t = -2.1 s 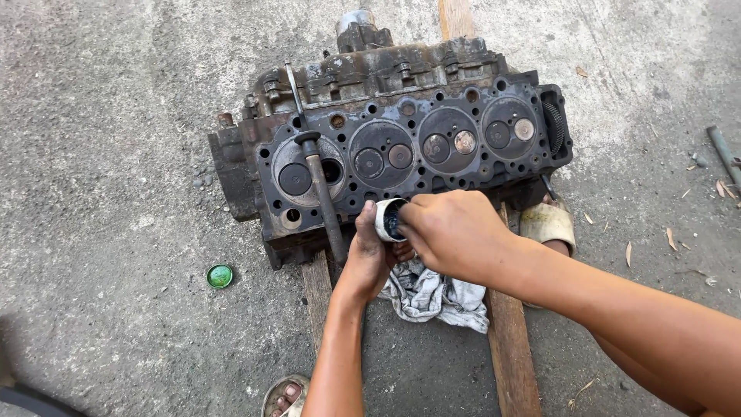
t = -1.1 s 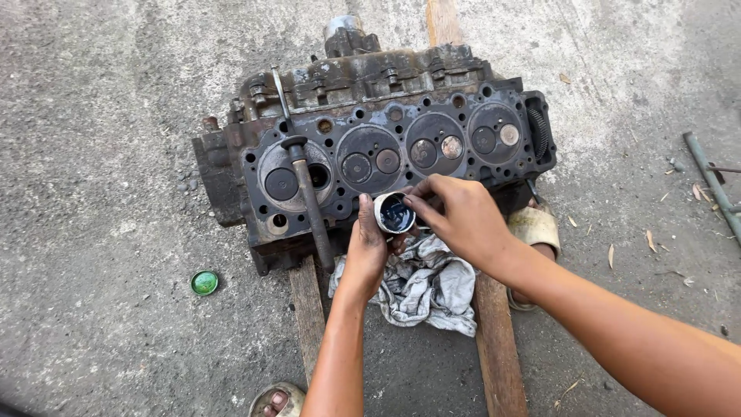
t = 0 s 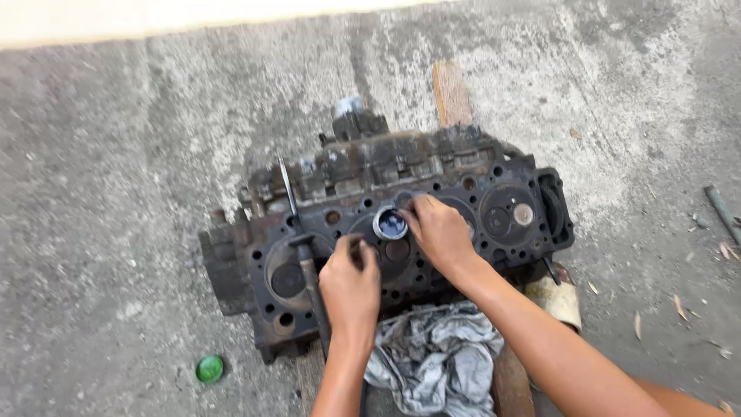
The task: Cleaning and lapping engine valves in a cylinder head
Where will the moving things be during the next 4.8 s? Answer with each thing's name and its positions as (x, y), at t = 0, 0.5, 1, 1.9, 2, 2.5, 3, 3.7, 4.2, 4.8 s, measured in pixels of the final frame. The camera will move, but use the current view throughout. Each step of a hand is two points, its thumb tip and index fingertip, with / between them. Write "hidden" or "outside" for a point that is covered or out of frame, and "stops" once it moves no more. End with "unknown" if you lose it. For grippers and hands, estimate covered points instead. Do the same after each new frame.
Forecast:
engine valve on a lapping stick: (302, 241) (274, 248) (293, 266) (350, 301) (350, 304) (356, 319) (351, 315) (351, 317) (358, 322) (354, 323)
thin metal applicator pin: hidden (409, 226) (401, 228) (386, 340) (386, 343) (383, 345) (386, 340) (389, 335) (394, 329) (380, 370)
left hand: (361, 248)/(362, 241) (292, 274)/(254, 265) (314, 300)/(297, 286) (383, 346)/(373, 299) (382, 349)/(373, 302) (387, 365)/(382, 314) (384, 361)/(377, 315) (383, 364)/(378, 318) (390, 368)/(384, 325) (382, 369)/(366, 319)
right hand: (403, 213)/(412, 213) (410, 232)/(414, 231) (414, 235)/(408, 232) (410, 365)/(401, 353) (409, 366)/(401, 356) (402, 366)/(395, 357) (405, 360)/(396, 352) (409, 360)/(401, 347) (412, 349)/(406, 344) (397, 392)/(395, 381)

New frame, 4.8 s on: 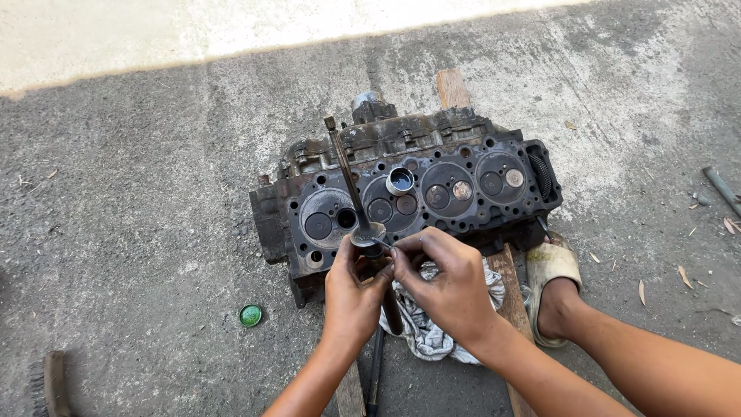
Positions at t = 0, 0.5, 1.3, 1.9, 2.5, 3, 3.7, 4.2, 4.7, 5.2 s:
engine valve on a lapping stick: (368, 236) (369, 238) (333, 218) (354, 228) (366, 234) (367, 237) (369, 240) (370, 244) stops
thin metal applicator pin: (384, 244) (393, 233) (409, 199) (418, 179) (391, 238) (396, 233) (395, 236) (393, 243) (421, 186) (419, 184)
left hand: (391, 273)/(378, 235) (398, 273)/(384, 240) (342, 245)/(355, 232) (373, 249)/(362, 239) (386, 260)/(366, 253) (387, 262)/(368, 253) (387, 265)/(370, 256) (391, 266)/(366, 259) (392, 270)/(364, 256) (394, 270)/(367, 253)
right hand: (397, 260)/(395, 251) (405, 248)/(406, 242) (416, 178)/(420, 175) (432, 187)/(430, 191) (407, 251)/(406, 252) (409, 246)/(410, 245) (406, 255)/(407, 247) (407, 261)/(407, 253) (429, 188)/(437, 186) (416, 184)/(422, 182)

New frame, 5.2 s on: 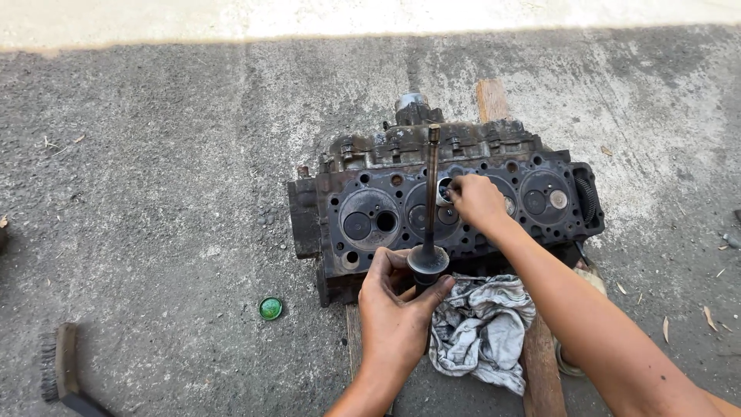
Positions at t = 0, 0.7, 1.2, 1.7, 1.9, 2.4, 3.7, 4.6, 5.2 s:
thin metal applicator pin: (460, 195) (456, 191) (456, 218) (455, 269) (450, 272) (452, 269) hidden (462, 184) (473, 267)
left hand: (450, 287)/(422, 266) (447, 286)/(420, 270) (447, 283)/(417, 261) (448, 285)/(416, 263) (448, 284)/(417, 262) (448, 284)/(415, 264) (444, 280)/(421, 259) (453, 276)/(442, 256) (426, 275)/(443, 266)
right hand: (452, 194)/(458, 193) (466, 193)/(467, 205) (493, 232)/(488, 230) (471, 284)/(474, 277) (466, 289)/(468, 279) (465, 284)/(468, 277) (501, 257)/(502, 249) (473, 190)/(476, 191) (489, 283)/(486, 276)

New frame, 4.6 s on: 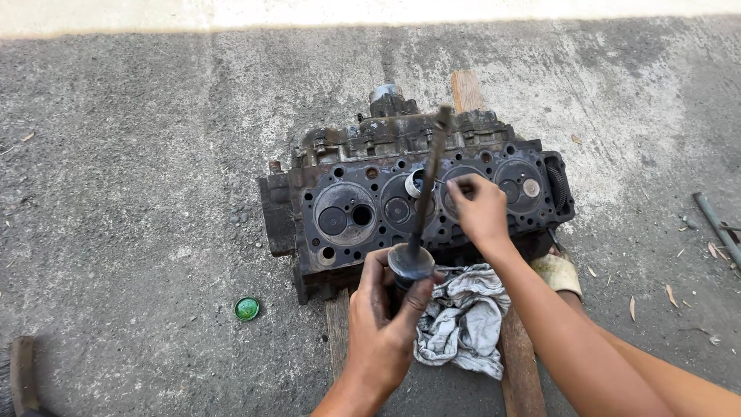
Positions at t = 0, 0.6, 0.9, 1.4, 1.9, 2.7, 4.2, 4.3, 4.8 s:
small open tin of lapping compound: (418, 183) (418, 183) (418, 183) (418, 183) (418, 183) (418, 183) (390, 165) (391, 166) (401, 160)
engine valve on a lapping stick: (411, 262) (402, 262) (407, 266) (405, 267) (408, 270) (407, 271) (399, 271) (396, 265) (381, 258)
thin metal applicator pin: (440, 181) (453, 271) (443, 278) (442, 271) (434, 289) (437, 281) hidden hidden hidden
dirty white rag: (461, 317) (461, 317) (461, 317) (461, 317) (461, 317) (461, 317) (461, 317) (461, 317) (441, 310)
left hand: (433, 283)/(422, 261) (405, 281)/(422, 269) (409, 284)/(427, 270) (407, 285)/(425, 269) (409, 288)/(428, 271) (410, 289)/(425, 272) (401, 289)/(414, 276) (400, 280)/(415, 271) (386, 275)/(400, 268)
right hand: (451, 187)/(454, 188) (470, 288)/(466, 279) (459, 293)/(457, 287) (457, 285)/(452, 283) (447, 305)/(447, 297) (443, 300)/(445, 291) (408, 173)/(409, 139) (393, 186)/(402, 146) (446, 338)/(464, 312)

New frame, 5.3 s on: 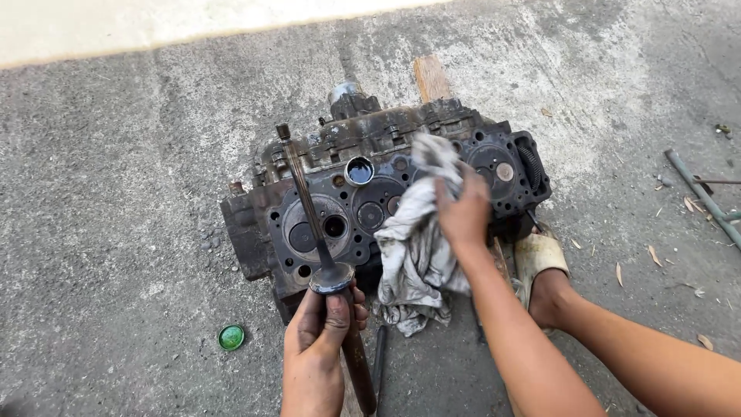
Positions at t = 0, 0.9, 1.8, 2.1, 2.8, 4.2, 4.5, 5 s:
dirty white rag: (417, 241) (406, 265) (418, 261) (400, 285) (399, 279) (405, 285) (399, 287) (406, 279)
right hand: (439, 179)/(461, 161) (406, 231)/(402, 211) (433, 209)/(440, 189) (397, 240)/(394, 217) (400, 229)/(400, 216) (424, 233)/(417, 217) (389, 250)/(379, 227) (413, 218)/(399, 202)

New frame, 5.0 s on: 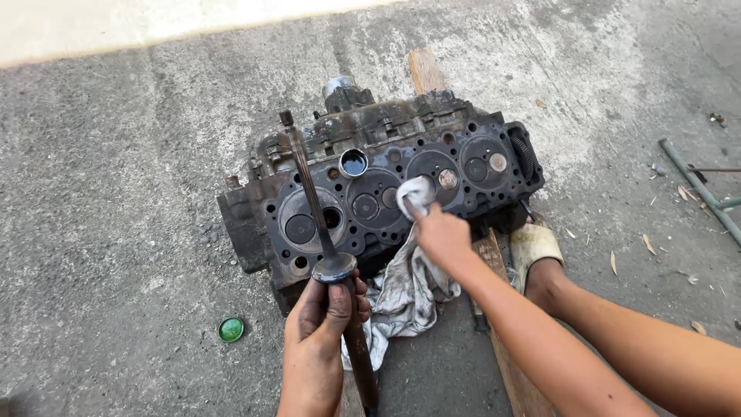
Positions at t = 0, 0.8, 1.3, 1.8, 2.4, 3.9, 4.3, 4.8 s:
engine valve on a lapping stick: (335, 268) (350, 265) (347, 269) (381, 275) (379, 275) (377, 286) (387, 278) (382, 283)
dirty white rag: (408, 272) (406, 284) (406, 297) (422, 306) (411, 290) (408, 305) (415, 302) (416, 300)
left hand: (341, 288)/(357, 276) (366, 291)/(364, 262) (375, 293)/(360, 260) (382, 302)/(390, 276) (390, 304)/(376, 280) (382, 317)/(374, 287) (390, 316)/(378, 298) (395, 317)/(368, 317)
right hand: (415, 213)/(402, 197) (381, 297)/(412, 275) (446, 277)/(439, 274) (458, 293)/(436, 277) (437, 298)/(417, 276) (441, 306)/(422, 289) (452, 305)/(432, 286) (450, 307)/(438, 291)

